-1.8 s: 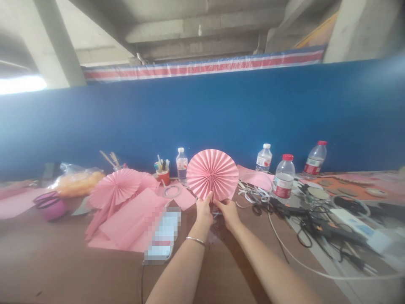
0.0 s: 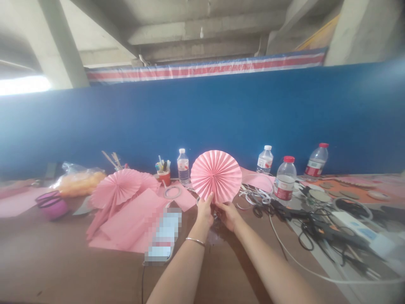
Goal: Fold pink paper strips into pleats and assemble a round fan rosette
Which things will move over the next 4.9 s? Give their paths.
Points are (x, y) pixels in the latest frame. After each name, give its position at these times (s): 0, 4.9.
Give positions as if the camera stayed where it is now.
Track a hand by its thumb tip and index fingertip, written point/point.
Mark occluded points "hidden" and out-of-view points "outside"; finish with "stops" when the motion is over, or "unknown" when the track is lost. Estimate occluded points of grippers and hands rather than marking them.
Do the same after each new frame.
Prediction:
pink pleated paper rosette: (216, 177) (210, 185)

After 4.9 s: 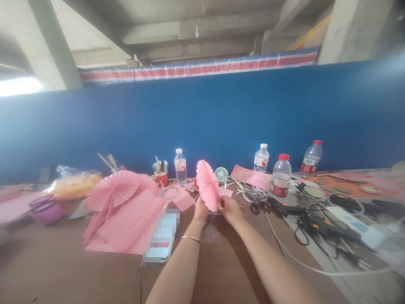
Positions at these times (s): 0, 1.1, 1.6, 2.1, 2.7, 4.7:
pink pleated paper rosette: (208, 185) (212, 186) (201, 185) (202, 187) (192, 181) (197, 184)
red thread spool: (196, 183) (196, 183) (196, 183) (196, 183) (196, 183) (221, 189)
small pink paper piece: (225, 193) (225, 193) (225, 193) (225, 197) (241, 179) (222, 213)
left hand: (210, 198)/(210, 192) (215, 203)/(214, 200) (206, 199)/(204, 193) (204, 198)/(199, 194) (199, 192)/(199, 189) (200, 203)/(190, 190)
right hand: (220, 204)/(220, 205) (218, 200)/(218, 205) (227, 201)/(223, 194) (225, 202)/(226, 205) (237, 192)/(238, 187) (228, 197)/(226, 183)

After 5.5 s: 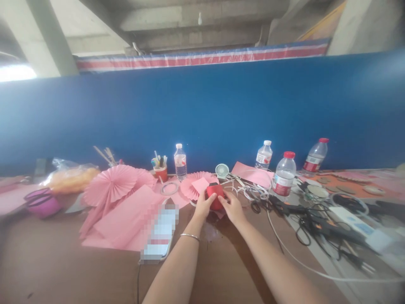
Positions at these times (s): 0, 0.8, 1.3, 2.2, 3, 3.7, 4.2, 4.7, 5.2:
left hand: (215, 194)/(212, 187) (222, 202)/(215, 187) (222, 202)/(215, 187) (219, 202)/(212, 187) (206, 192)/(210, 188) (207, 191)/(209, 188) (205, 191)/(211, 190) (211, 192)/(210, 186) (218, 197)/(210, 188)
right hand: (222, 197)/(220, 190) (228, 197)/(228, 200) (229, 197)/(226, 198) (235, 192)/(232, 194) (222, 200)/(216, 194) (222, 201)/(216, 195) (221, 204)/(216, 198) (221, 203)/(217, 196) (223, 198)/(219, 196)

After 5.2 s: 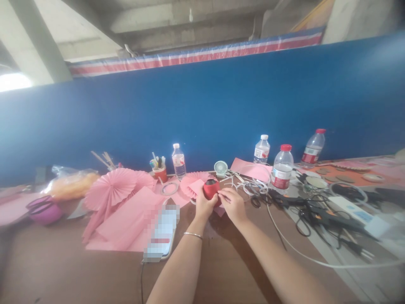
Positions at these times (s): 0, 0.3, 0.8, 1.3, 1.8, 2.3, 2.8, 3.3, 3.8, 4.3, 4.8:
red thread spool: (211, 189) (212, 190) (215, 192) (217, 193) stops
left hand: (216, 194)/(208, 186) (219, 196)/(207, 185) (222, 199)/(211, 187) (222, 200)/(212, 188) (222, 199)/(212, 190) (222, 200)/(213, 192) (223, 201)/(214, 192) (221, 199)/(211, 191) (223, 201)/(212, 191) stops
right hand: (222, 195)/(218, 193) (222, 194)/(220, 196) (224, 195)/(224, 197) (226, 194)/(226, 197) (226, 194)/(226, 197) (226, 194)/(226, 197) (226, 194)/(226, 197) (224, 193)/(224, 193) (226, 193)/(226, 197) stops

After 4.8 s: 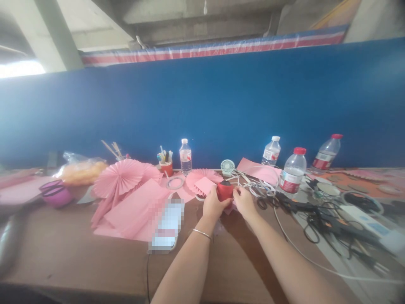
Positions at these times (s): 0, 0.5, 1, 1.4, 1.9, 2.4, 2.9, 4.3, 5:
red thread spool: (225, 192) (219, 189) (213, 186) (210, 184) (212, 186) (212, 186) (216, 186) (224, 192) (223, 192)
left hand: (231, 200)/(220, 189) (222, 191)/(214, 186) (206, 184)/(207, 183) (203, 183)/(210, 183) (206, 184)/(208, 183) (206, 185)/(209, 183) (212, 185)/(211, 182) (225, 192)/(221, 183) (225, 192)/(220, 183)
right hand: (234, 191)/(233, 194) (246, 182)/(245, 185) (242, 184)/(243, 186) (241, 186)/(241, 187) (235, 193)/(234, 195) (236, 191)/(236, 192) (241, 186)/(242, 186) (235, 187)/(234, 192) (232, 190)/(233, 194)

